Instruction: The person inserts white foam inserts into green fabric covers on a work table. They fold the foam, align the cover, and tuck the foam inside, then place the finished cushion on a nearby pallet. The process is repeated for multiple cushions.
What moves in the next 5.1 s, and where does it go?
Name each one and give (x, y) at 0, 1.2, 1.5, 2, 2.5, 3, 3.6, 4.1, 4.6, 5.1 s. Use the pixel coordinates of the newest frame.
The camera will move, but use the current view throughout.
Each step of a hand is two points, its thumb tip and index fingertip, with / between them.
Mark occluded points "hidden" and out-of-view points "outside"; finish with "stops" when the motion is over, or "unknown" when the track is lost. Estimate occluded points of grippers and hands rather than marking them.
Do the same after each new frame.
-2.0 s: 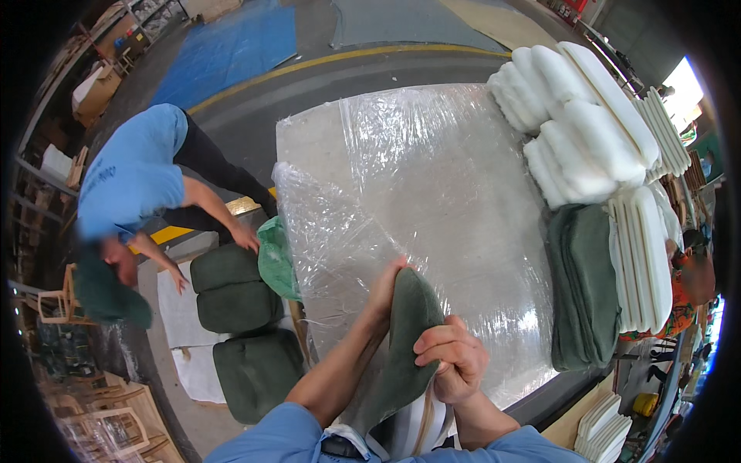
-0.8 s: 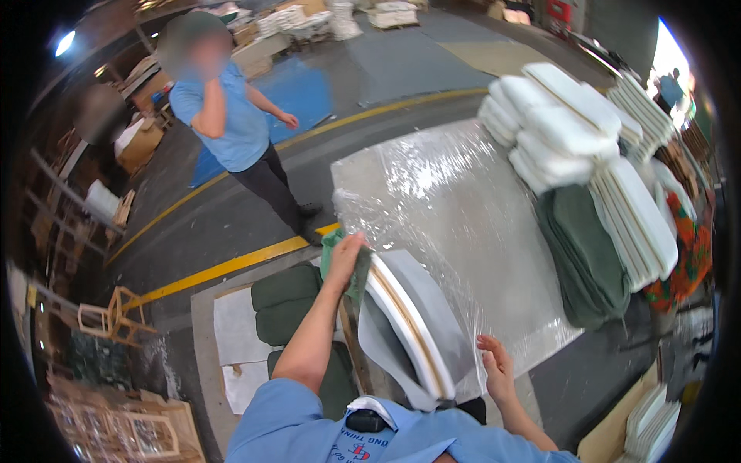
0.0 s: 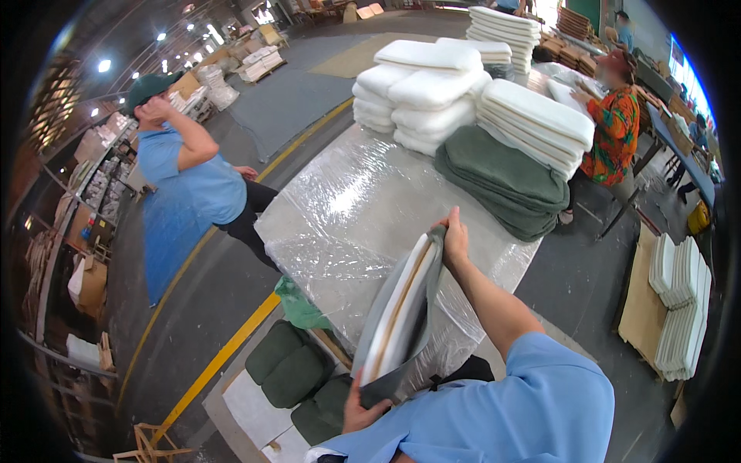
green fabric-covered cushion: (401, 317) (439, 299) (445, 298) (440, 289) (444, 288) (440, 293) (416, 302) (419, 311) (376, 289) (406, 344)
left hand: (389, 403)/(366, 369) (433, 211)/(437, 215) (436, 222)/(441, 226) (426, 219)/(431, 222) (415, 218)/(418, 215) (424, 330)/(418, 315) (361, 346)/(342, 313) (367, 357)/(352, 329) (366, 307)/(344, 283) (392, 369)/(386, 357)
right hand: (455, 204)/(433, 225) (434, 234)/(447, 243) (440, 250)/(452, 256) (451, 187)/(442, 201) (418, 200)/(427, 222) (452, 214)/(445, 216) (497, 222)/(480, 236) (493, 234)/(473, 245) (396, 220)/(410, 204) (401, 298)/(409, 298)

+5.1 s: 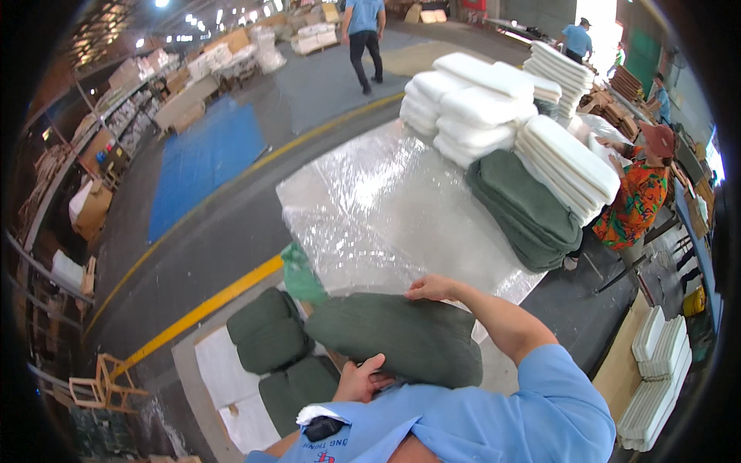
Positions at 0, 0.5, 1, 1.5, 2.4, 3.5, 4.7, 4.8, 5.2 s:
green fabric-covered cushion: (397, 337) (409, 353) (416, 359) (412, 352) (413, 350) (418, 341) (435, 317) (431, 327) (417, 377)
left hand: (381, 356)/(376, 345) (397, 309)/(393, 292) (414, 316)/(407, 317) (408, 304)/(406, 298) (342, 319)/(350, 326) (312, 311)/(338, 312) (323, 350)/(346, 341) (326, 373)/(346, 362) (350, 453)/(367, 442)
right hand: (403, 293)/(408, 295) (412, 307)/(416, 306) (430, 319)/(439, 323) (426, 322)/(427, 310) (478, 353)/(480, 345) (460, 355)/(461, 338) (495, 337)/(493, 320) (499, 339)/(494, 323) (450, 377)/(437, 360)

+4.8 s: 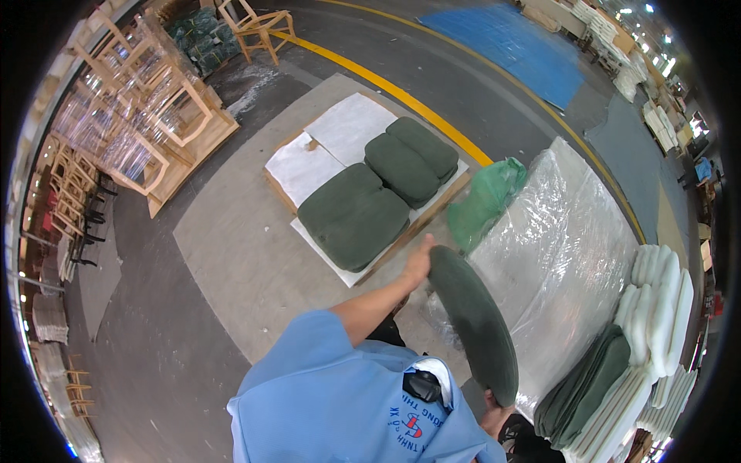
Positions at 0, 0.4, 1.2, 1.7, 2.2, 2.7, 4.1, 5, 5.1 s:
green fabric-covered cushion: (475, 322) (417, 322) (386, 234) (365, 198) stops
left hand: (428, 231)/(438, 248) (329, 277)/(342, 289) (245, 299)/(249, 302) (251, 301)/(255, 305) (255, 291)/(258, 293) (269, 240)/(271, 246) (427, 399)/(426, 396) (548, 362)/(543, 359) (547, 364)/(542, 361)
right hand: (487, 392)/(498, 383) (466, 359)/(473, 340) (403, 239)/(418, 230) (405, 221)/(423, 232) (388, 266)/(391, 269) (386, 247)/(384, 253) outside outside outside

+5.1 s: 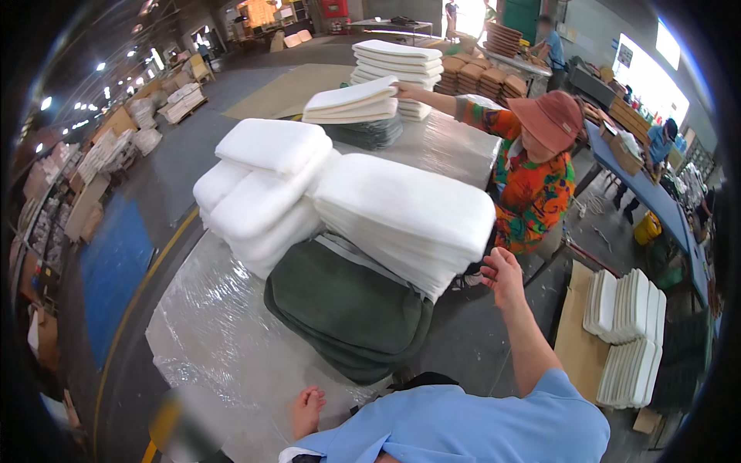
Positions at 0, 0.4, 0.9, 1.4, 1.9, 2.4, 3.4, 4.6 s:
white foam insert: (408, 197) (404, 195) (391, 226) (298, 393) (286, 394) (262, 368) (298, 364) (306, 349)
left hand: (314, 388)/(316, 385) (323, 384)/(326, 380) (279, 384)/(285, 375) (219, 448)/(235, 430) outside/(230, 456) (222, 462)/(187, 432) (277, 435)/(242, 416) (303, 402)/(277, 382)
right hand: (491, 253)/(489, 251) (486, 196)/(474, 203) (471, 255)/(463, 235) (367, 378)/(355, 365) (339, 370)/(337, 371) (308, 387)/(301, 378) (306, 379)/(305, 334) (313, 393)/(295, 390)

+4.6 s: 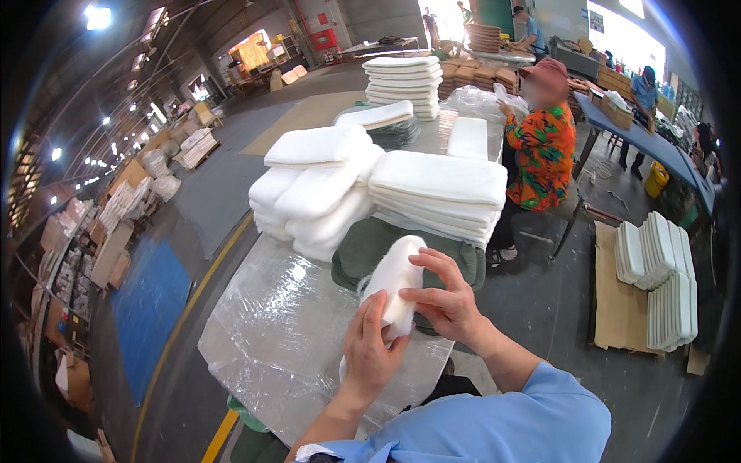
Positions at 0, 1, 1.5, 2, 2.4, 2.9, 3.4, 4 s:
white foam insert: (388, 295) (392, 295) (385, 294) (363, 307) (358, 311) (357, 316) (343, 318) (333, 318)
left hand: (401, 325)/(382, 293) (417, 311)/(402, 290) (399, 310)/(380, 290) (360, 326)/(344, 301) (350, 328)/(334, 304) (334, 331)/(339, 310) (319, 333)/(329, 310) (306, 309)/(304, 295)
right hand: (413, 306)/(402, 293) (428, 298)/(417, 272) (421, 308)/(411, 268) (378, 308)/(363, 292) (368, 308)/(367, 297) (362, 312)/(359, 302) (358, 302)/(357, 299) (343, 284)/(333, 280)

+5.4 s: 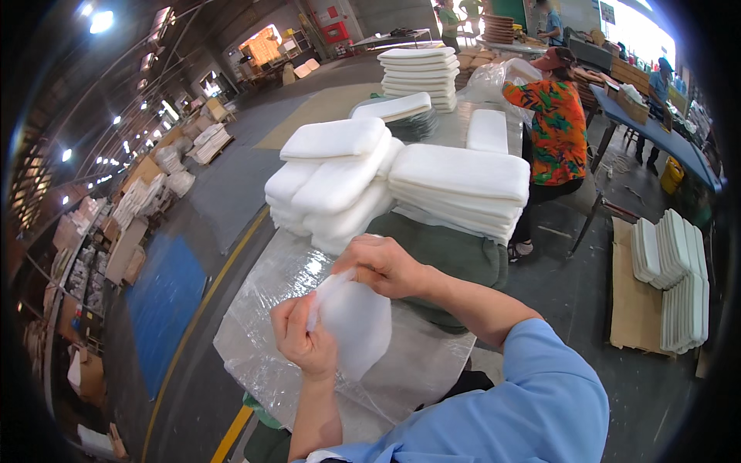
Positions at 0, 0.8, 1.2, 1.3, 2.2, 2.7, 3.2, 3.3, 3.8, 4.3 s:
white foam insert: (353, 321) (359, 316) (358, 309) (358, 308) (345, 322) (352, 321) (388, 295) (388, 294) (413, 273) (422, 268)
left hand: (315, 308)/(313, 292) (326, 292)/(322, 282) (324, 278)/(321, 273) (322, 278)/(319, 274) (283, 291)/(272, 275) (336, 313)/(315, 297) (397, 285)/(341, 241) (402, 287)/(344, 243) (443, 277)/(390, 225) (435, 277)/(405, 230)
right hand: (353, 275)/(342, 272) (356, 263)/(352, 259) (351, 250)/(357, 250) (349, 250)/(355, 249) (323, 286)/(329, 277) (315, 255)/(312, 252) (412, 211)/(387, 221) (414, 212)/(387, 223) (425, 206)/(397, 220) (441, 203)/(414, 212)

